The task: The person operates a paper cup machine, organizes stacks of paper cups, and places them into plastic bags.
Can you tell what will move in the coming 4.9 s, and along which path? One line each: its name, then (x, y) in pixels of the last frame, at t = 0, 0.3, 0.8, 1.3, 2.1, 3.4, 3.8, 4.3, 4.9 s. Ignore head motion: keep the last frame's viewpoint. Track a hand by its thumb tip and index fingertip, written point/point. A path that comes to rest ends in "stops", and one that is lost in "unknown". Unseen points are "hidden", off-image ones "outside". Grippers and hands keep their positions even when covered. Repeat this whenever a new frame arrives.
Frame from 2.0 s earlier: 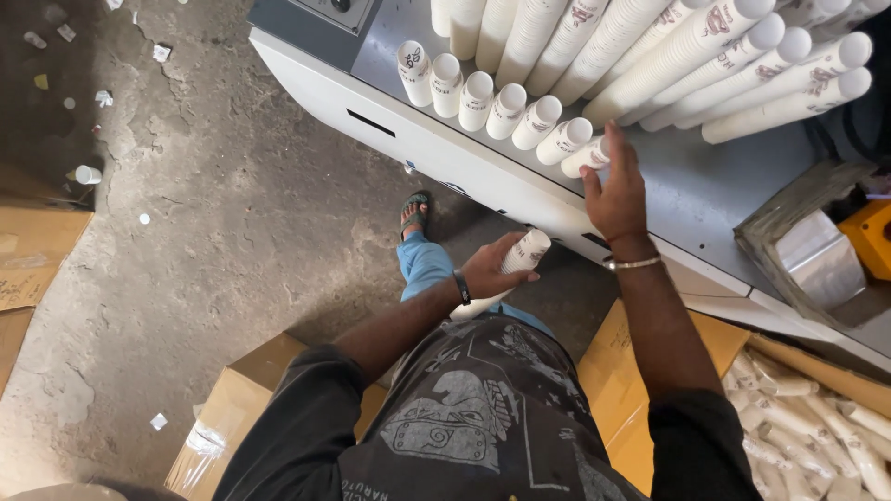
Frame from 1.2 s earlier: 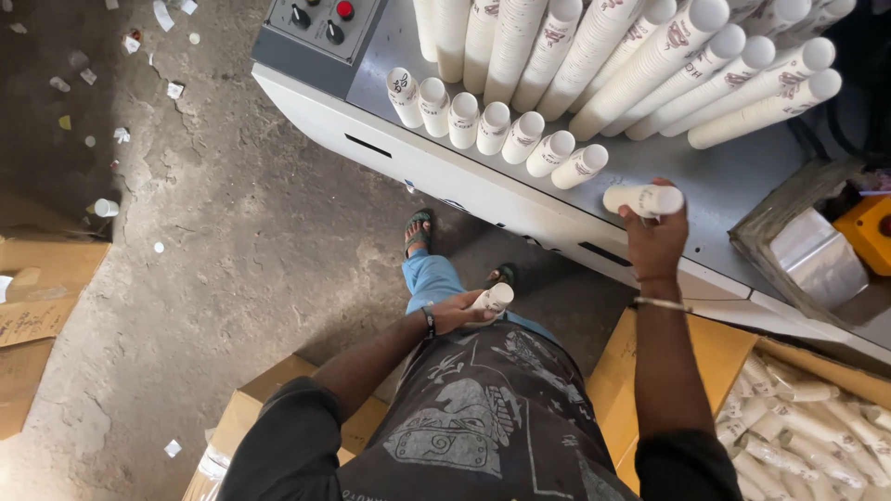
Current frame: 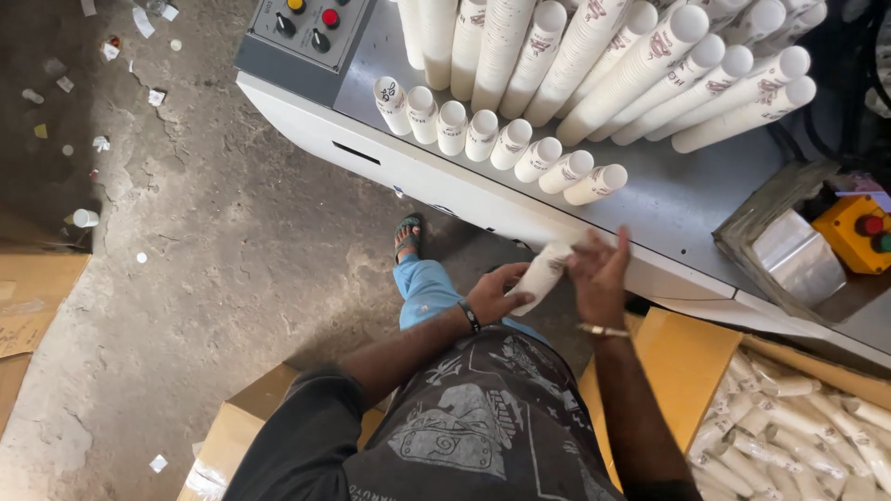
short paper cup stack: hidden (582, 280) (619, 208) (629, 208) stops
short paper cup stack: hidden hidden hidden hidden hidden hidden (656, 309) (670, 230) (652, 219)
paper cup stack: (537, 280) (538, 311) (525, 283) (544, 302) (540, 306) (578, 297) (607, 332) (545, 315) (575, 300)
left hand: (531, 293)/(533, 266) (547, 326)/(550, 267) (535, 300)/(534, 271) (556, 327)/(554, 278) (540, 326)/(542, 264) (626, 274)/(624, 256) (620, 356)/(632, 293) (541, 320)/(561, 304) (579, 322)/(568, 299)
right hand: (569, 256)/(621, 228) (571, 287)/(605, 246) (597, 236)/(625, 216) (614, 239)/(642, 219) (626, 231)/(667, 206) (559, 332)/(572, 291) (635, 314)/(664, 284) (640, 234)/(672, 218) (618, 275)/(631, 258)

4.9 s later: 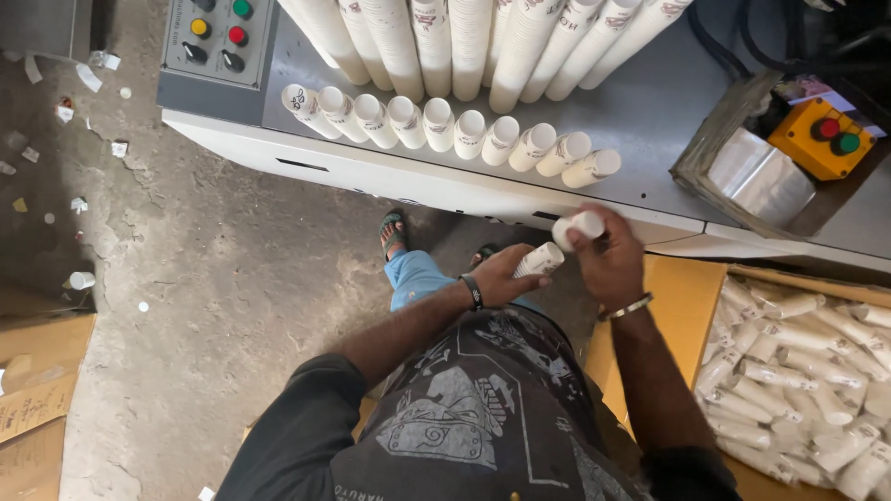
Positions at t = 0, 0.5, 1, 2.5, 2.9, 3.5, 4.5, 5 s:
short paper cup stack: (592, 168) (592, 168) (598, 159) (557, 164) stops
paper cup stack: (537, 262) (510, 259) (524, 260) (620, 207) stops
paper cup stack: hidden hidden hidden hidden hidden hidden (589, 296) (567, 282)
left hand: (545, 283)/(533, 260) (521, 277)/(511, 241) (531, 274)/(525, 240) unknown
right hand: (569, 231)/(580, 210) (586, 201)/(636, 161) (609, 163)/(638, 131) unknown

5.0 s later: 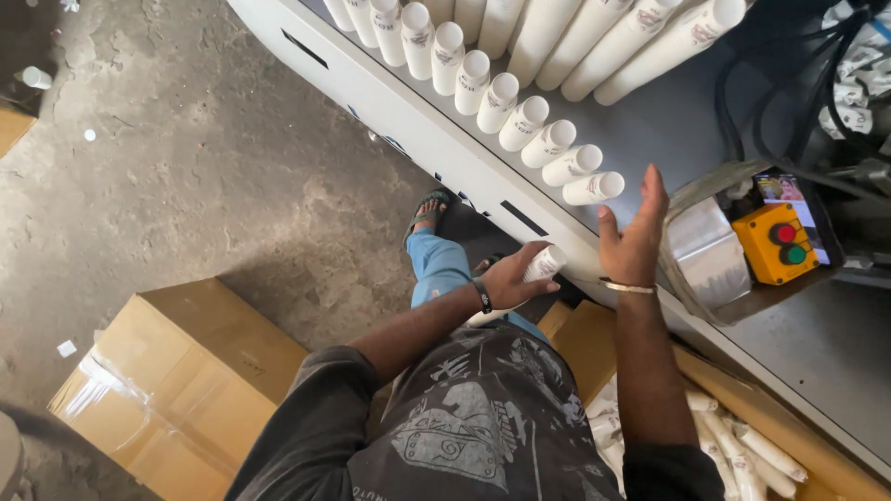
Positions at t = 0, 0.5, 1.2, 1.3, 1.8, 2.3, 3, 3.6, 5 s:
paper cup stack: (593, 189) (594, 187) (637, 225) stops
paper cup stack: (526, 277) (521, 282) (503, 298) (504, 295) (556, 271) (693, 133) (709, 130) stops
short paper cup stack: hidden hidden (605, 250) (646, 225) (647, 240) stops
clear plastic bag: hidden hidden hidden hidden hidden hidden hidden (729, 327) (669, 345)
left hand: (551, 292)/(548, 249) (541, 298)/(547, 256) (514, 320)/(521, 284) (508, 316)/(515, 288) (550, 290)/(554, 245) (558, 287)/(559, 220) (550, 342)/(574, 310) (723, 332)/(792, 315) (663, 349)/(671, 336)
right hand: (602, 209)/(651, 173) (604, 201)/(635, 173) (587, 258)/(616, 225) (616, 229)/(645, 209) (590, 271)/(634, 240) (691, 145)/(735, 104) (732, 333)/(748, 340) (729, 322)/(729, 314) (695, 342)/(700, 334)

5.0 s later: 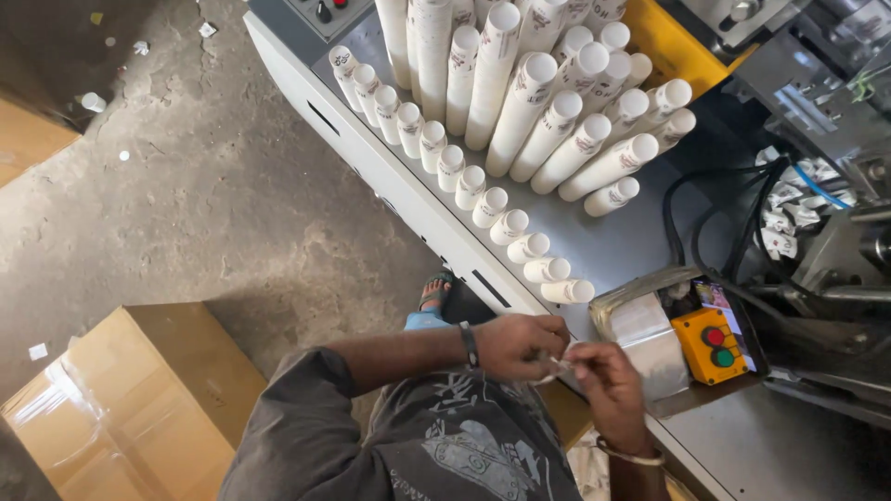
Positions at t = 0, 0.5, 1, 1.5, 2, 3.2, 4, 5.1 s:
short paper cup stack: (567, 291) (567, 291) (571, 286) (556, 457) (588, 406) hidden hidden hidden
clear plastic bag: (560, 366) (527, 405) (556, 304) (554, 463) (584, 407) hidden hidden hidden
clear plastic bag: hidden hidden hidden hidden hidden (637, 335) (628, 395) (520, 435)
left hand: (552, 367)/(561, 357) (513, 378)/(503, 372) (568, 311)/(569, 301) (554, 403)/(566, 405) (578, 409)/(608, 396) (622, 336)/(639, 333) (598, 439)/(650, 413) (471, 413)/(473, 396)
right hand: (583, 367)/(588, 360) (607, 409)/(591, 414) (584, 278)/(580, 270) (572, 396)/(566, 392) (595, 422)/(596, 412) (632, 350)/(630, 345) (586, 423)/(585, 435) (604, 451)/(586, 450)

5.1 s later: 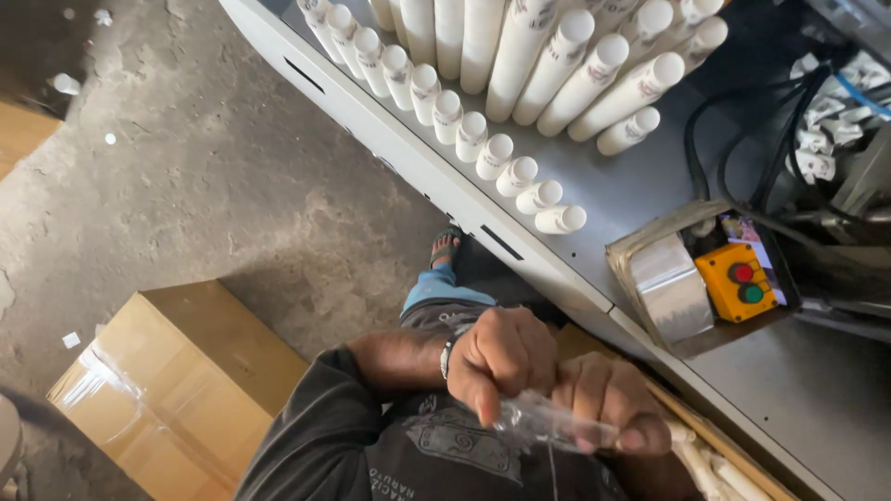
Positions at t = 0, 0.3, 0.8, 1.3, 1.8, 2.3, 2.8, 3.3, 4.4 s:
paper cup stack: (560, 220) (560, 220) (560, 220) (560, 220) (592, 398) hidden hidden hidden hidden
clear plastic bag: (546, 422) (577, 298) (561, 340) (555, 329) (591, 398) hidden hidden hidden hidden
clear plastic bag: hidden hidden hidden hidden hidden (734, 374) (745, 380) (716, 402) (548, 311)
left hand: (498, 406)/(498, 386) (555, 307)/(564, 299) (531, 318)/(540, 298) (539, 346)/(541, 341) (566, 397)/(589, 386) (685, 397)/(718, 391) (725, 367)/(743, 359) (711, 429)/(757, 391) (538, 271)/(534, 281)
right hand: (629, 434)/(610, 433) (586, 264)/(578, 265) (557, 294)/(552, 291) (548, 361)/(548, 353) (612, 408)/(609, 410) (721, 414)/(742, 397) (786, 393)/(774, 393) (716, 412)/(735, 399) (585, 291)/(578, 299)

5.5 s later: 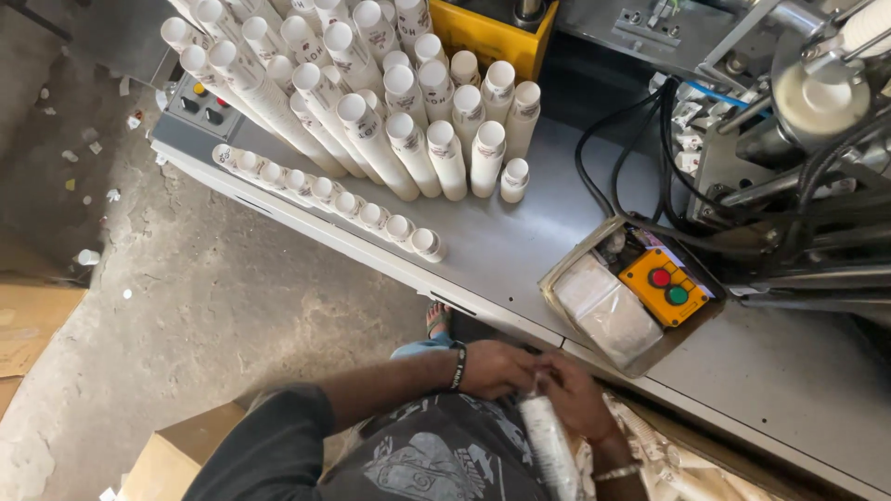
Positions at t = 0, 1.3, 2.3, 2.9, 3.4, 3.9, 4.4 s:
clear plastic bag: hidden hidden (621, 344) (570, 392) (514, 318) (385, 410) (429, 240)
left hand: (515, 389)/(524, 389) (604, 370)/(641, 361) (592, 330)/(611, 318) (556, 414)/(590, 374) (511, 383)/(512, 368) (360, 383)/(373, 375) (424, 263)/(425, 244)
right hand: (533, 374)/(525, 371) (623, 400)/(633, 373) (652, 376)/(643, 385) (571, 413)/(575, 413) (544, 354)/(545, 348) (448, 392)/(436, 397) (425, 211)/(420, 212)

